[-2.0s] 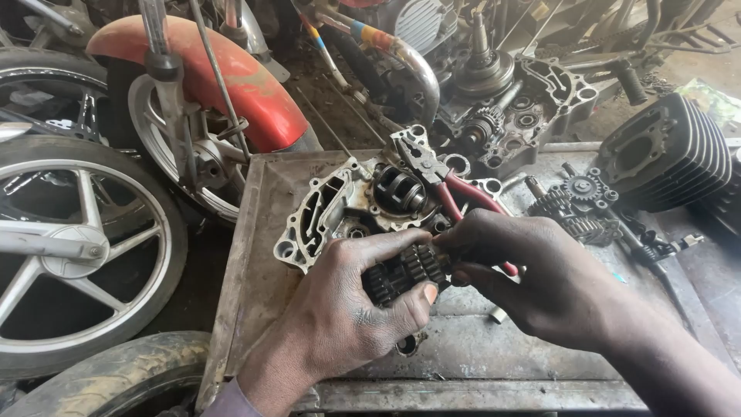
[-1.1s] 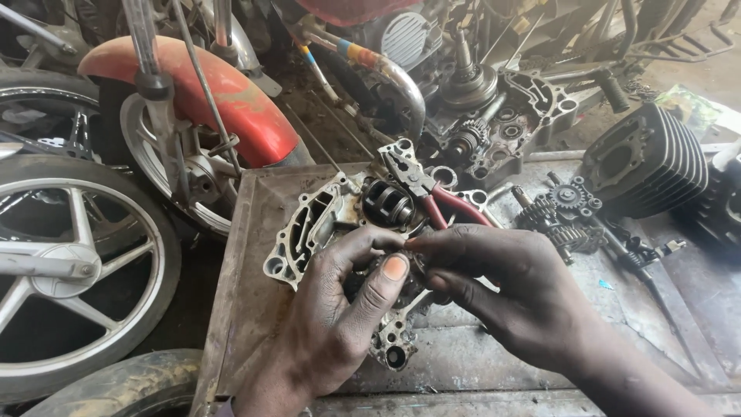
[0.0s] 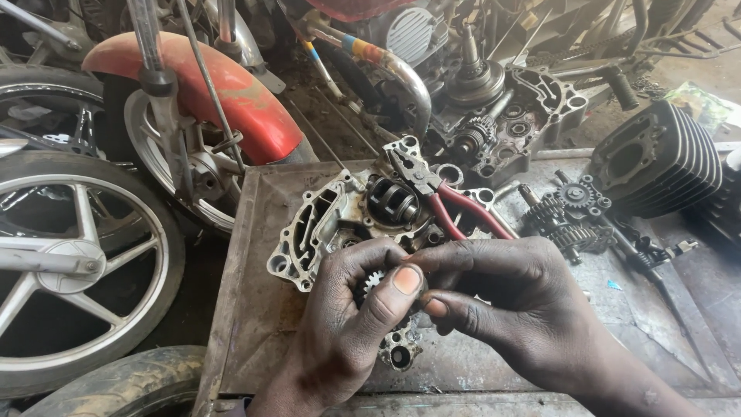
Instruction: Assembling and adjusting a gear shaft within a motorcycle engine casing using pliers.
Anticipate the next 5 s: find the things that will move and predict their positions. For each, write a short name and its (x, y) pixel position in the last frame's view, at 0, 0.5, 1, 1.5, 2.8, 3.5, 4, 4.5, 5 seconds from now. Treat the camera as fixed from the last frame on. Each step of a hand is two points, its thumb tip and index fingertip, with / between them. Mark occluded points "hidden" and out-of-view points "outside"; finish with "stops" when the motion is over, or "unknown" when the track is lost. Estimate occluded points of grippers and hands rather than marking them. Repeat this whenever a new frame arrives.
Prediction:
gear shaft assembly: (382, 290) (390, 288) (392, 289) (393, 290) (378, 270) (351, 260) (350, 261) (350, 259) (367, 273)
red-handled pliers: (434, 189) (434, 189) (434, 189) (434, 189) (483, 149) (429, 241) (426, 250) (443, 226) (455, 182)
left hand: (414, 271)/(413, 306) (408, 269)/(421, 295) (414, 287)/(430, 301) (415, 287)/(424, 304) (372, 237)/(399, 257) (310, 208)/(356, 258) (304, 207)/(340, 260) (308, 207)/(339, 265) (347, 218)/(334, 274)
right hand: (428, 307)/(403, 271) (442, 290)/(401, 260) (440, 304)/(425, 277) (437, 305)/(428, 282) (490, 179)/(478, 204) (466, 277)/(436, 270) (455, 282)/(442, 261) (469, 267)/(443, 243) (453, 217)/(452, 193)

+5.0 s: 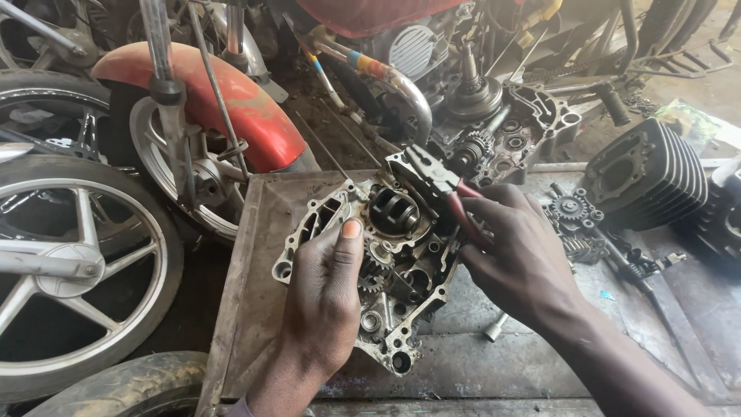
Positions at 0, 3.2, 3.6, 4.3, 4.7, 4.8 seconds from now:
gear shaft assembly: (370, 276) (386, 283) (369, 276) (335, 252) (326, 244) (326, 246)
red-handled pliers: (454, 191) (436, 200) stops
left hand: (352, 223)/(338, 277) (374, 231)/(367, 285) (355, 220)/(347, 274) (318, 207)/(306, 255) (307, 204)/(306, 253) (306, 205)/(315, 250)

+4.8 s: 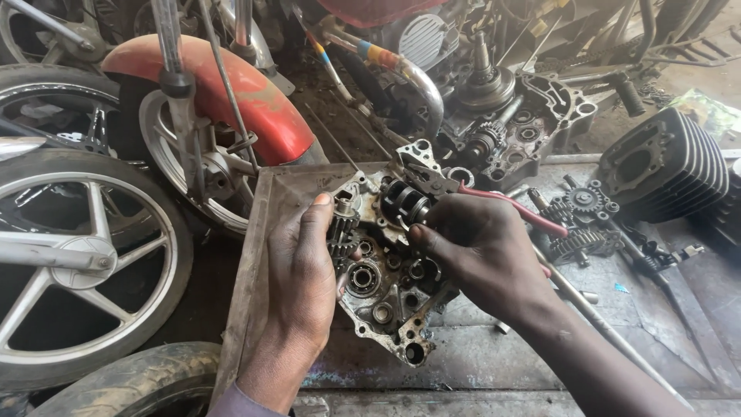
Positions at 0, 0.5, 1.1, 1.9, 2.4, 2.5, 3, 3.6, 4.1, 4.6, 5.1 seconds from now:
gear shaft assembly: (342, 237) (344, 237) (344, 237) (344, 237) (343, 237) (344, 237) (344, 236) (350, 237) (351, 240) (355, 242) (404, 262)
small metal shift fork: hidden hidden hidden hidden (383, 238) (380, 238) (409, 282) (420, 294) (442, 269) (447, 268) hidden
left hand: (322, 197)/(332, 241) (325, 198)/(349, 232) (322, 199)/(354, 219) (323, 199)/(347, 226) (325, 199)/(355, 221) (324, 199)/(355, 221) (325, 198)/(353, 229) (331, 197)/(347, 241) (334, 199)/(345, 246) (339, 200)/(331, 257) (392, 225)/(420, 228)
right hand: (408, 236)/(416, 246) (403, 240)/(415, 261) (428, 205)/(448, 236) (428, 211)/(439, 228) (396, 260)/(413, 264) (389, 266)/(408, 273) (383, 278)/(416, 290) (383, 278)/(399, 290) (418, 252)/(430, 268) (422, 252)/(427, 258) (428, 247)/(409, 230)

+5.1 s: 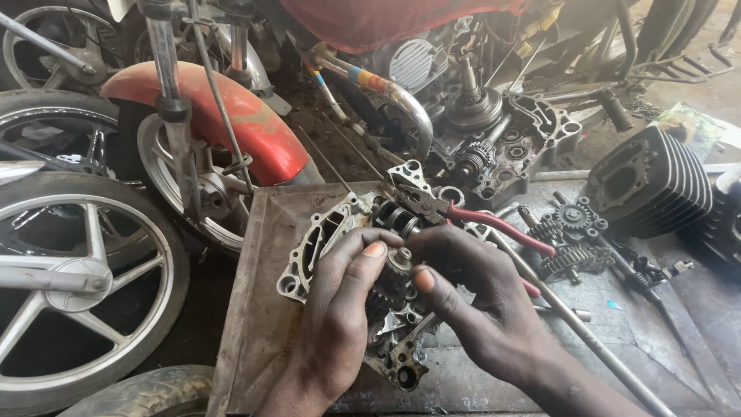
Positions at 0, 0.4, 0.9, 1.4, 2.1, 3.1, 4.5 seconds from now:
gear shaft assembly: (391, 287) (396, 301) (397, 285) (416, 300) (411, 294) (402, 292) (401, 294)
left hand: (379, 250)/(408, 252) (377, 288)/(410, 256) (419, 304)/(424, 257) (445, 319)/(435, 277) (451, 315)/(422, 245) (432, 310)/(389, 277) (408, 319)/(405, 260)
right hand: (413, 274)/(396, 254) (410, 314)/(411, 283) (435, 296)/(401, 255) (422, 277)/(429, 263) (423, 282)/(413, 268) (417, 312)/(426, 284) (419, 312)/(421, 280)

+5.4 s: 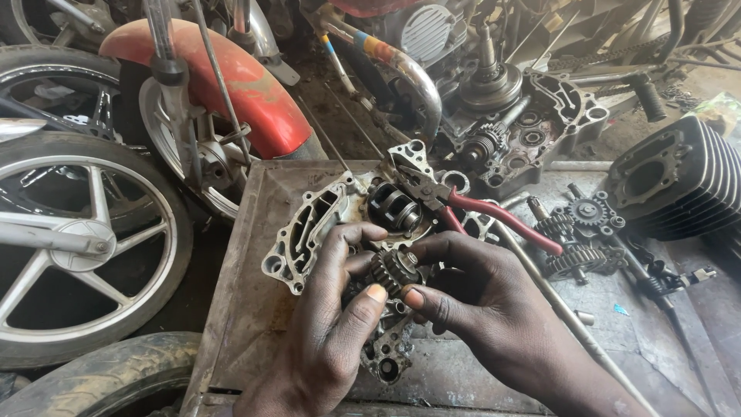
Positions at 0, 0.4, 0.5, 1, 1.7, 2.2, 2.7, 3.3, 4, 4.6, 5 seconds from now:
gear shaft assembly: (388, 275) (390, 271) (391, 270) (394, 268) (393, 268) (388, 272) (385, 272) (380, 279) (394, 278) (402, 272) (403, 275)
small metal shift fork: hidden hidden hidden hidden hidden hidden hidden hidden (444, 265) (446, 283) (451, 277)
left hand: (376, 294)/(390, 237) (385, 287)/(393, 234) (386, 286)/(392, 231) (396, 282)/(395, 228) (392, 280)/(411, 233) (367, 285)/(391, 228) (365, 287)/(386, 229) (350, 295)/(371, 225) (360, 305)/(368, 204) (379, 293)/(372, 197) (382, 293)/(381, 199)
right hand: (403, 296)/(399, 265) (409, 290)/(402, 262) (409, 288)/(393, 252) (413, 284)/(398, 250) (409, 283)/(397, 257) (406, 287)/(396, 261) (404, 290)/(397, 264) (398, 300)/(387, 269) (404, 298)/(387, 260) (407, 292)/(390, 265) (416, 292)/(383, 269)

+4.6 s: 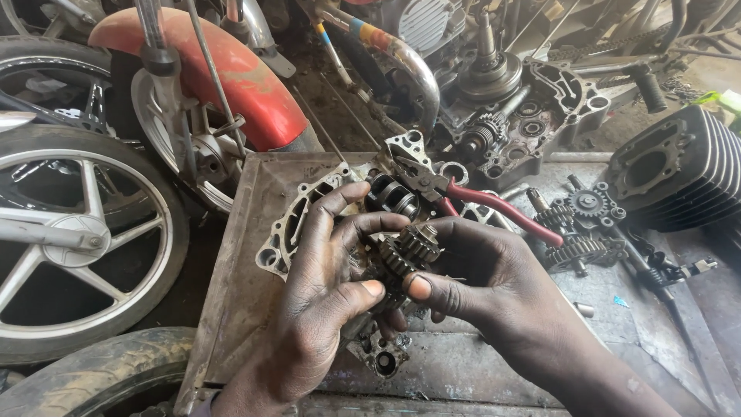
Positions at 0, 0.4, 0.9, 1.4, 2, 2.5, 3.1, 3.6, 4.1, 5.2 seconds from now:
gear shaft assembly: (399, 264) (401, 267) (400, 265) (409, 259) (415, 255) (405, 246) (409, 250) (408, 255) (408, 255) (420, 262)
small metal shift fork: (446, 276) (451, 268) (456, 260) (462, 251) (460, 261) (459, 269) (457, 250) (459, 251) (462, 248) (444, 238)
left hand: (377, 286)/(369, 187) (380, 286)/(378, 189) (392, 283)/(389, 190) (403, 272)/(418, 220) (393, 255)/(427, 240) (377, 243)/(406, 228) (382, 248)/(413, 235) (380, 249)/(415, 240) (377, 246)/(413, 236) (400, 261)/(425, 234)
right hand: (405, 285)/(388, 257) (414, 284)/(380, 262) (418, 285)/(394, 261) (417, 274)/(423, 268) (405, 280)/(420, 251) (421, 272)/(451, 244) (419, 280)/(418, 216) (418, 285)/(423, 217) (417, 283)/(415, 209) (462, 253)/(439, 231)

